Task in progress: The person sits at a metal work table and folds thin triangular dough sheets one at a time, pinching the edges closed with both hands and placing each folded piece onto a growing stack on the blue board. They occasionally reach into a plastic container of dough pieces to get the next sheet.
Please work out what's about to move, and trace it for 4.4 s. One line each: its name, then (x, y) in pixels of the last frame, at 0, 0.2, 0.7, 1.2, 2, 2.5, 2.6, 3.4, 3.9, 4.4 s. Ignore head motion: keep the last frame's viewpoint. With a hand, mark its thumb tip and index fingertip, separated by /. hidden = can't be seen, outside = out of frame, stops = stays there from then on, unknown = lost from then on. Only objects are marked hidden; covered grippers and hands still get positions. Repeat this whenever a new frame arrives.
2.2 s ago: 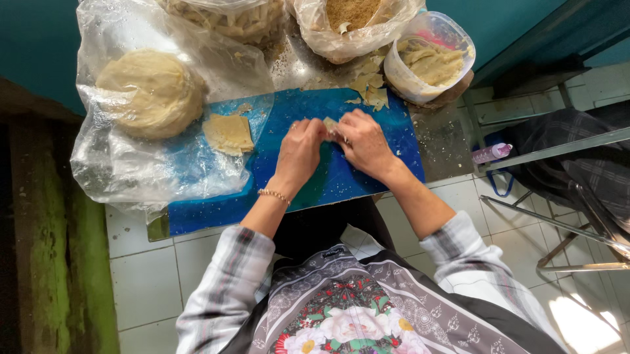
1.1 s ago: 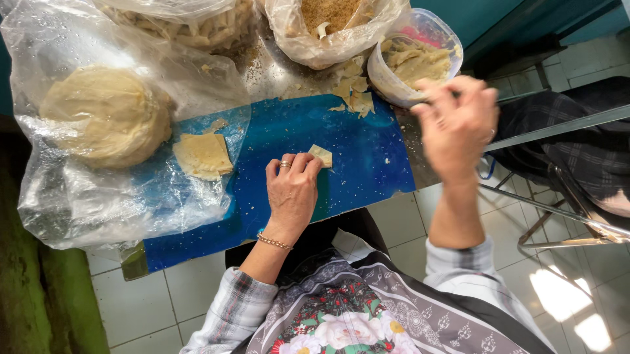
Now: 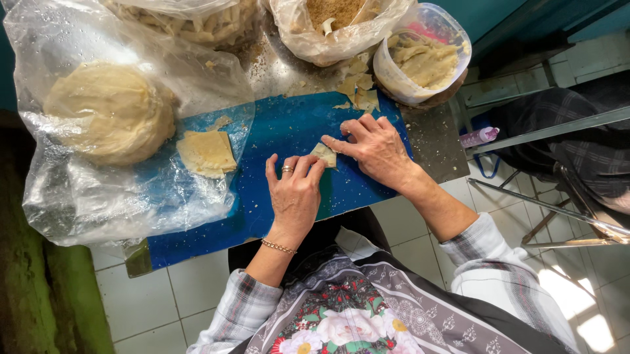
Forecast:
small folded dough sheet: (324, 154) (322, 152) (322, 153) (322, 150) (323, 136) hidden hidden hidden hidden hidden
thin squarish dough sheet: hidden hidden hidden hidden hidden hidden hidden (290, 138) (285, 177) (281, 181)
triangular dough sheet: hidden hidden hidden hidden hidden hidden hidden (287, 141) (305, 130) (346, 132)
left hand: (313, 175)/(322, 164) (314, 170)/(323, 162) (317, 161)/(314, 157) (317, 159)/(316, 158) (303, 165)/(307, 147) (316, 189)/(313, 172) (320, 191)/(317, 174) (290, 148)/(293, 144) (278, 182)/(270, 163) (272, 187)/(266, 167)
right hand: (352, 149)/(326, 140) (330, 166)/(330, 155) (325, 165)/(326, 155) (326, 157)/(329, 149) (326, 150)/(327, 131) (196, 28)/(203, 25) (212, 118)/(220, 101) (303, 150)/(307, 139) (317, 144)/(318, 137) (361, 143)/(353, 134)

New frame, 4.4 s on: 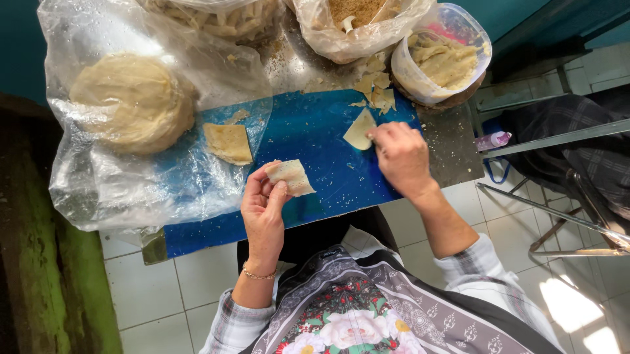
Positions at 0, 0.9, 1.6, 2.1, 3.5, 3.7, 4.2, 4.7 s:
thin squarish dough sheet: (291, 178) (293, 180) (333, 173) (337, 161) stops
triangular dough sheet: (360, 131) (329, 145) (334, 142) stops
left hand: (283, 183)/(278, 163) (286, 182)/(284, 164) (324, 179)/(317, 158) (316, 170)/(320, 159) (309, 161)/(316, 155) (308, 161)/(316, 155) (315, 163)/(319, 157) (314, 174)/(323, 157)
right hand: (373, 142)/(365, 134) (331, 162)/(329, 154) (341, 168)/(341, 154) (344, 152)/(347, 147) (434, 96)/(441, 87) (436, 98)/(446, 78) (421, 99)/(432, 82) (359, 144)/(333, 130)

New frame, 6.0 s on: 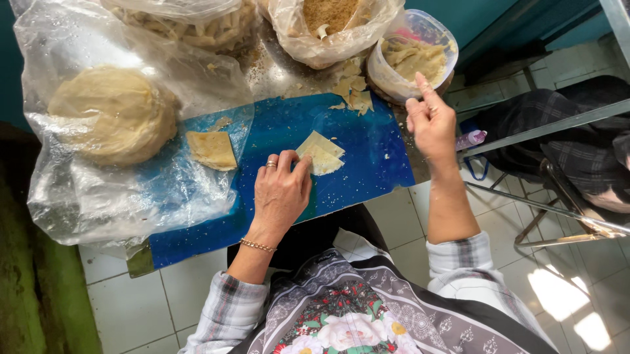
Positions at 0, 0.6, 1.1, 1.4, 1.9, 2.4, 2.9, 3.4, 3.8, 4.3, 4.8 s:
white plastic spoon: (322, 31) (322, 31) (333, 53) (340, 64) (349, 82) (321, 159) (338, 63) (346, 19) (330, 146) (336, 136) (332, 86)
left hand: (305, 174)/(308, 157) (305, 180)/(308, 166) (312, 184)/(313, 174) (312, 183)/(311, 173) (300, 176)/(302, 165) (304, 183)/(311, 164) (300, 182)/(305, 167) (304, 181)/(308, 167) (304, 172)/(312, 155) (295, 172)/(297, 161) (306, 173)/(300, 171)
right hand: (407, 102)/(416, 74) (386, 57)/(389, 48) (351, 7)/(347, 8) (339, 20)/(337, 24) (367, 70)/(366, 72) (342, 164)/(335, 152) (368, 61)/(364, 61) (365, 4)/(370, 10) (344, 132)/(342, 129) (352, 122)/(349, 121) unknown

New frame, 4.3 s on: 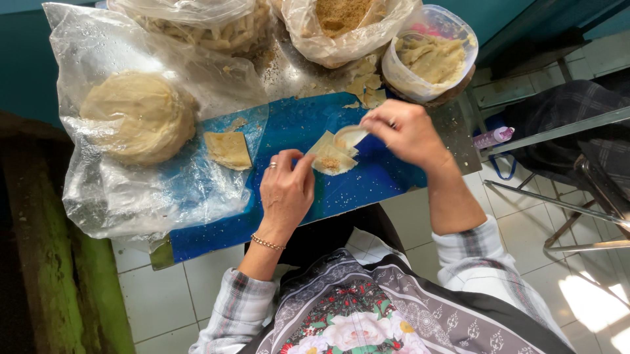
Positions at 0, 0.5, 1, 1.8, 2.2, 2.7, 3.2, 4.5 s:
thin squarish dough sheet: (333, 162) (333, 162) (333, 163) (327, 160) (329, 156) (334, 190) stops
white plastic spoon: (351, 135) (348, 85) (344, 28) stops
left hand: (311, 170)/(313, 160) (321, 171)/(315, 170) (323, 172)/(314, 161) (315, 167)/(316, 161) (307, 161)/(314, 157) (316, 187)/(317, 179) (328, 200)/(324, 196) (330, 196)/(325, 197)

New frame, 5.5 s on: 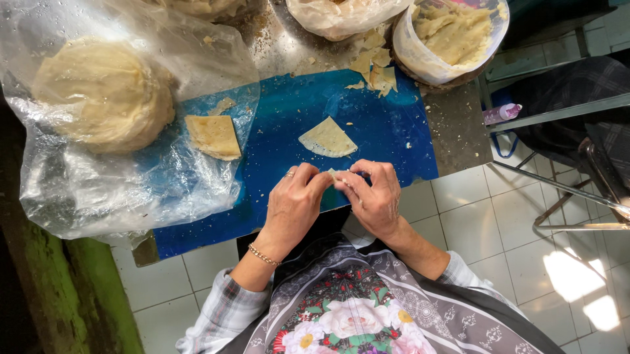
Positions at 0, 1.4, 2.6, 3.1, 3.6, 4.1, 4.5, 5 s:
left hand: (325, 184)/(326, 181) (316, 150)/(319, 135) (317, 161)/(312, 151) (312, 160)/(307, 151) (316, 159)/(311, 149) (315, 156)/(310, 148) (317, 157)/(312, 149) (319, 163)/(314, 154)

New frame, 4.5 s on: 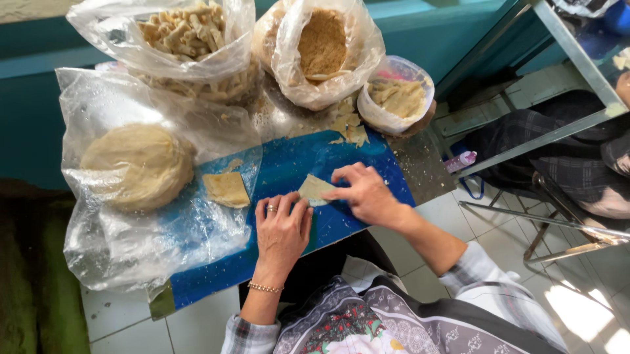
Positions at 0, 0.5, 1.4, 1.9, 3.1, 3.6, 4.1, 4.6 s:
white plastic spoon: (321, 77) (326, 68) (334, 55) (323, 172) (321, 44) (313, 62) stops
left hand: (310, 209)/(305, 203) (312, 214)/(306, 207) (309, 214)/(304, 209) (295, 206)/(294, 197) (300, 206)/(290, 199) (292, 198)/(286, 197) (291, 200)/(283, 199) (300, 203)/(292, 191)
right hand: (345, 190)/(324, 187) (329, 74)/(332, 68) (352, 51)/(351, 50) (337, 163)/(337, 160) (333, 59)/(332, 44) (322, 188)/(328, 184) (321, 188)/(324, 181) (318, 198)/(318, 186)

